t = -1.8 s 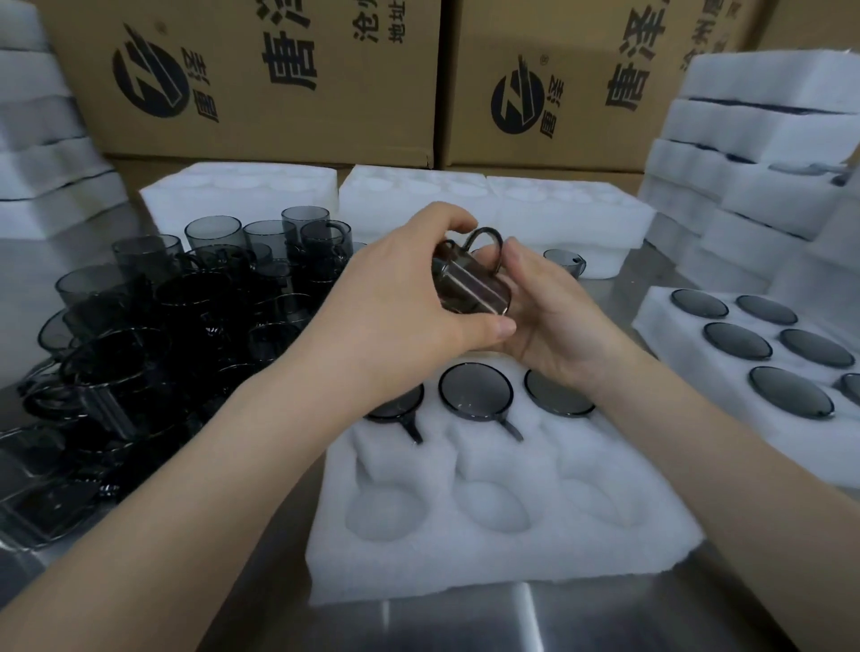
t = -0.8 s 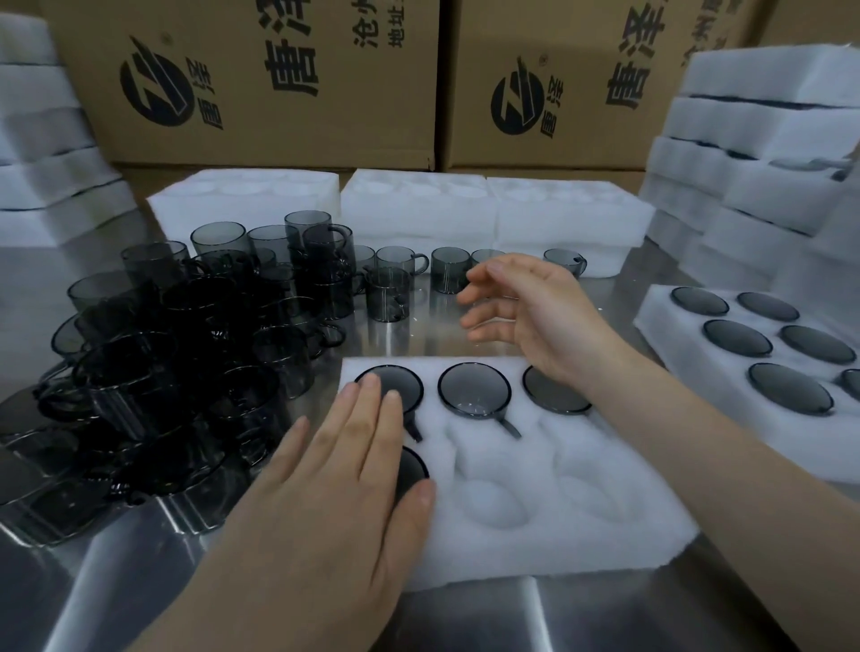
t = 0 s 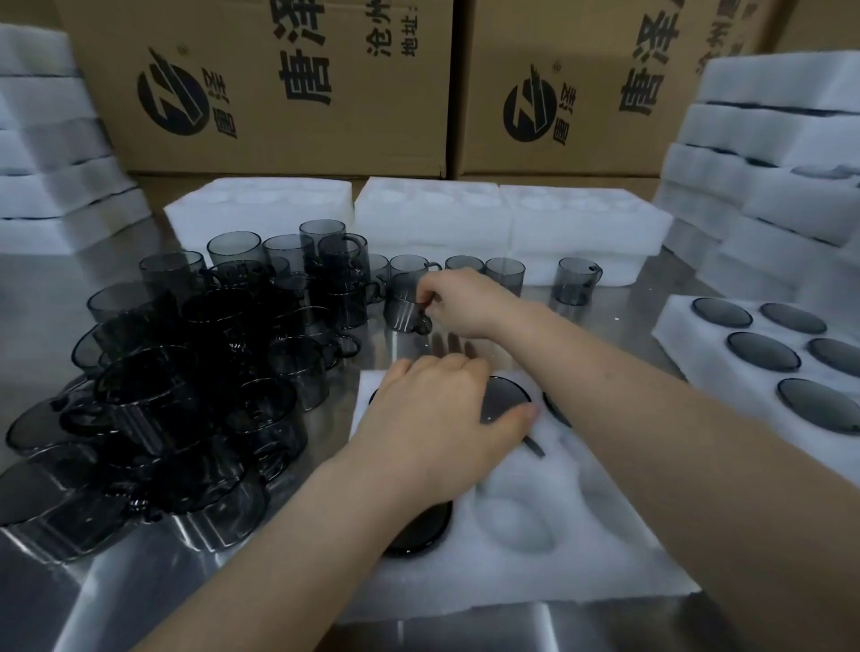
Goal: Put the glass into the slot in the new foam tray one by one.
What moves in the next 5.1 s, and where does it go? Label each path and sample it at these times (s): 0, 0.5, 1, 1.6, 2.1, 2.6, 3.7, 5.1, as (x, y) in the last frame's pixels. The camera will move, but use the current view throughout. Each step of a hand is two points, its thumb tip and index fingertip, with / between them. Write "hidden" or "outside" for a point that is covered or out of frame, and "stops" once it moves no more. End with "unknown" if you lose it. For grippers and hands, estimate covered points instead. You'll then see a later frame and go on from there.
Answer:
smoky glass mug: (407, 304) (446, 306) (475, 318) (461, 300) (487, 327) (465, 280) (466, 310) (427, 304)
left hand: (536, 404)/(494, 387) (513, 341)/(448, 280) (496, 358)/(488, 284) (476, 325)/(468, 280) (512, 366)/(486, 304) (478, 312)/(451, 266) (500, 350)/(479, 281) (442, 250)/(443, 287)
right hand: (434, 306)/(417, 304) (443, 310)/(456, 266) (460, 289)/(493, 293) (491, 301)/(468, 273) (497, 266)/(503, 295) (495, 274)/(473, 251) (476, 300)/(471, 281) (473, 295)/(456, 308)

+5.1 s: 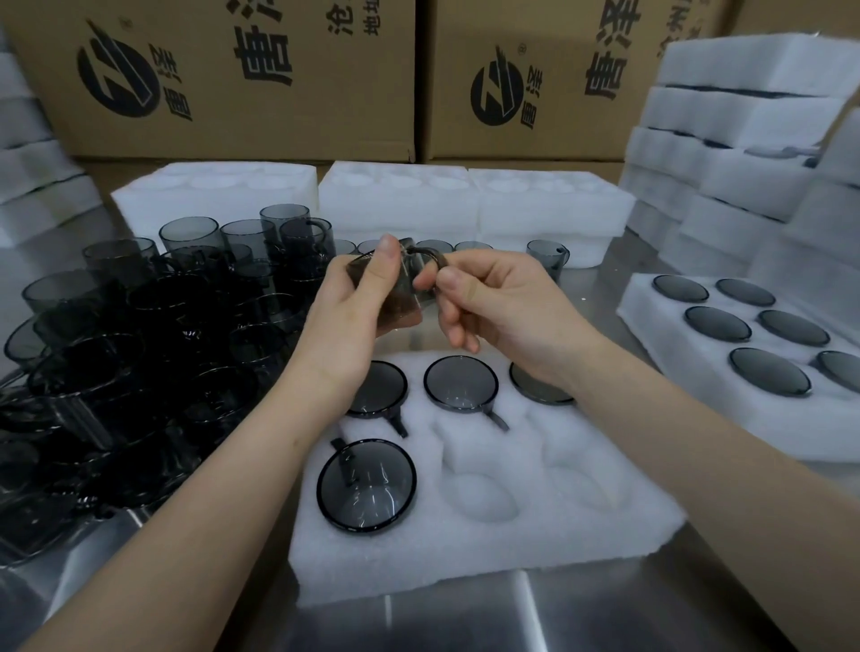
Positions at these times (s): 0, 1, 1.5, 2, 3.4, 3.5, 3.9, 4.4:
smoky glass mug: (390, 284) (426, 276) (439, 280) (453, 282) (471, 324) (445, 303) (479, 266) (476, 276)
white foam tray: (478, 470) (478, 470) (478, 470) (478, 470) (478, 470) (478, 470) (478, 470) (467, 416)
left hand: (401, 228)/(408, 268) (471, 295)/(441, 265) (470, 317)/(448, 232) (449, 328)/(454, 239) (471, 358)/(494, 293) (462, 340)/(472, 265) (474, 441)/(449, 302) (447, 391)/(462, 321)
right hand: (435, 274)/(418, 287) (441, 252)/(411, 271) (464, 233)/(419, 245) (467, 233)/(429, 270) (445, 257)/(421, 263) (446, 242)/(403, 259) (473, 234)/(464, 243) (466, 239)/(437, 232)

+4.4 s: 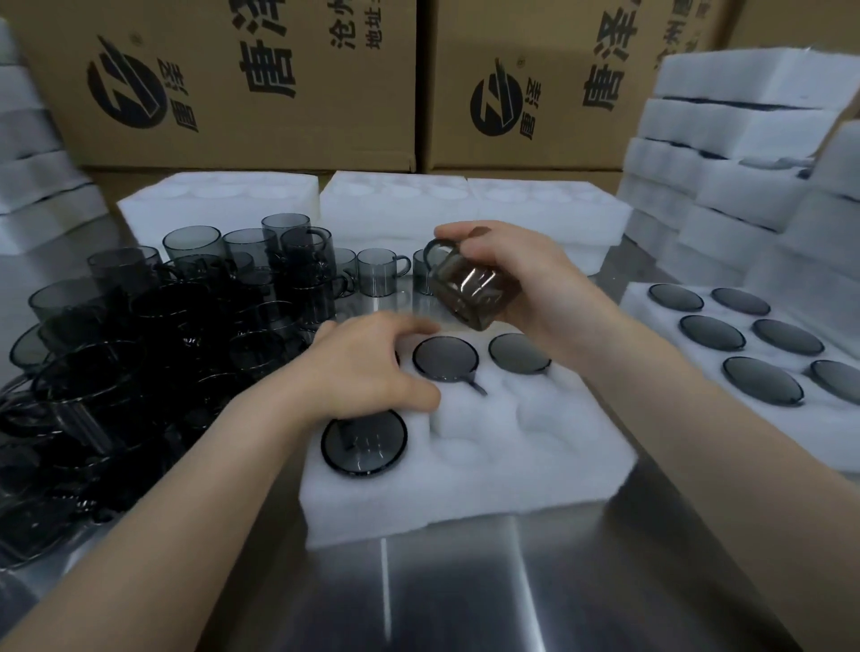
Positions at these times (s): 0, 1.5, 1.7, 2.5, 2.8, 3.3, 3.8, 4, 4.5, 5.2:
smoky glass mug: (469, 286) (455, 430) stops
smoky glass mug: hidden (465, 273) (465, 273) (449, 270) (427, 273) (449, 287) (425, 260) (427, 269) (453, 282) (442, 287)
left hand: (441, 399)/(458, 329) (411, 335)/(426, 320) (422, 343)/(429, 330) (440, 333)/(428, 279) (462, 299)/(437, 244) (460, 333)/(452, 272) (441, 300)/(425, 244) (443, 305)/(428, 249) (471, 327)/(450, 259) (452, 326)/(457, 264)
right hand: (460, 250)/(432, 243) (470, 261)/(464, 281) (500, 277)/(482, 243) (456, 268)/(475, 272) (437, 284)/(437, 241) (421, 269)/(463, 267) (457, 264)/(439, 243) (440, 283)/(442, 256) (466, 237)/(473, 266) (430, 274)/(444, 256)

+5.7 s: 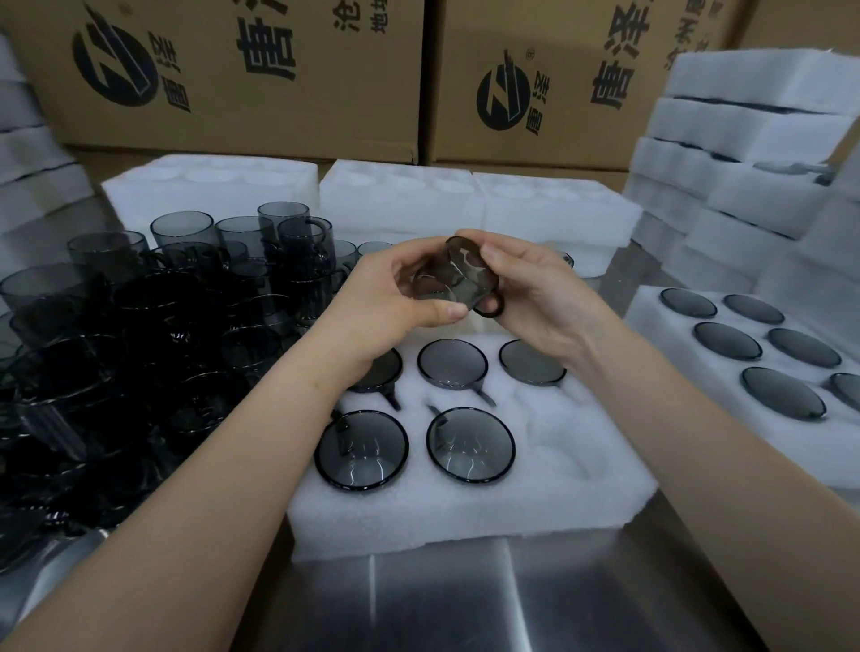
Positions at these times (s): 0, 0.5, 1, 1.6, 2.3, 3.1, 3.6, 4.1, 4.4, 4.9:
smoky glass mug: (457, 276) (458, 284) (424, 252) (423, 260) (437, 254) (457, 267) (454, 257) (447, 263) (456, 263) (459, 260)
left hand: (460, 315)/(464, 250) (467, 323)/(475, 262) (447, 285)/(430, 221) (400, 207)/(446, 252) (434, 235)/(434, 227) (480, 304)/(471, 233) (471, 298)/(460, 222) (482, 294)/(466, 224) (476, 308)/(469, 226) (484, 311)/(467, 209)
right hand: (474, 254)/(454, 243) (465, 247)/(468, 258) (459, 243)/(461, 286) (463, 255)/(438, 270) (488, 219)/(471, 258) (479, 230)/(445, 245) (462, 237)/(432, 242) (461, 236)/(430, 237) (482, 225)/(447, 222) (480, 221)/(432, 248)

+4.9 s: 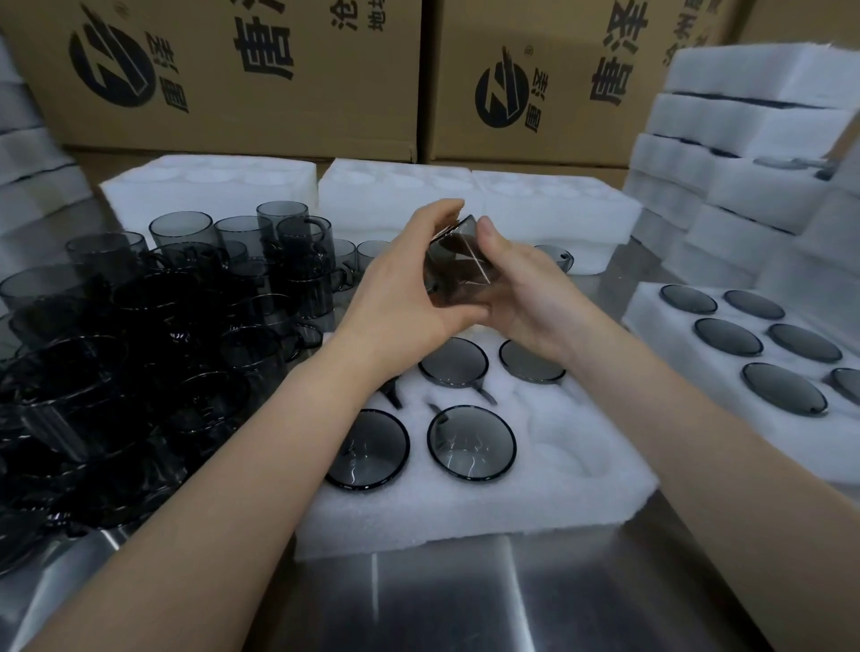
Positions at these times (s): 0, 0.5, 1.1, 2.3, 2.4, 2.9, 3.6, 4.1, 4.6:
smoky glass mug: (458, 258) (466, 273) (451, 263) (483, 268) (509, 269) (568, 409) hidden hidden (565, 434)
white foam tray: (468, 430) (468, 430) (468, 430) (468, 430) (468, 430) (464, 418) (461, 414) stops
left hand: (483, 309)/(466, 207) (486, 323)/(498, 227) (486, 294)/(451, 197) (510, 317)/(453, 185) (506, 362)/(471, 256) (469, 377)/(463, 326) (470, 378)/(460, 325) (471, 375)/(464, 331) (456, 249)/(447, 239)
right hand: (479, 219)/(431, 246) (481, 228)/(446, 242) (466, 246)/(468, 255) (478, 236)/(471, 245) (497, 232)/(493, 254) (505, 351)/(530, 357) (470, 414)/(478, 328) (468, 438)/(474, 334) (516, 528)/(479, 381)

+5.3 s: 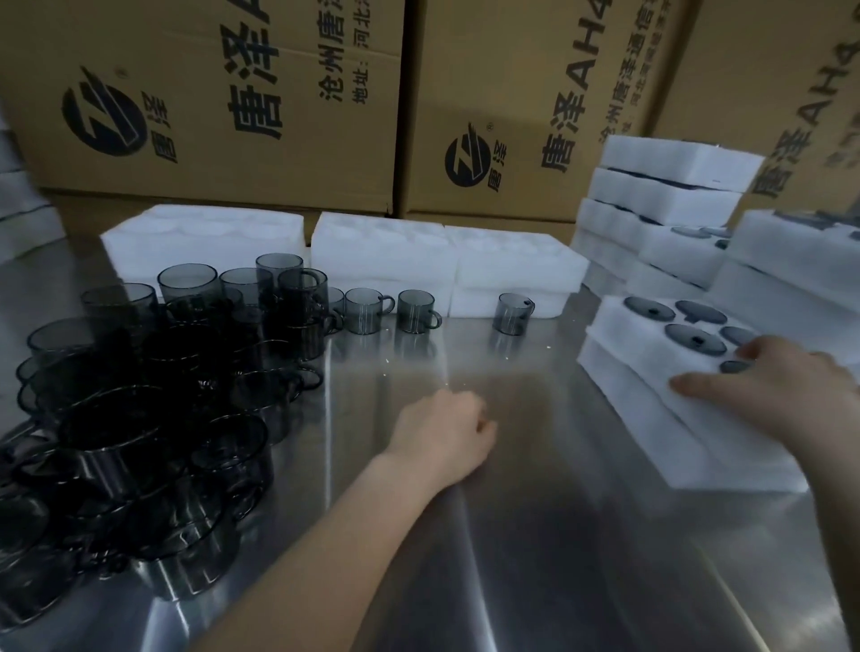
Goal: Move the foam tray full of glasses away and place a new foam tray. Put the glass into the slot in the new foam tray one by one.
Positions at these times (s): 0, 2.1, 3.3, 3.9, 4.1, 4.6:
white foam tray: (705, 370) (690, 353) stops
white foam tray: (515, 259) hidden (486, 485) stops
smoky glass mug: (512, 313) (512, 313) (426, 340) (442, 347) (434, 340) (438, 341)

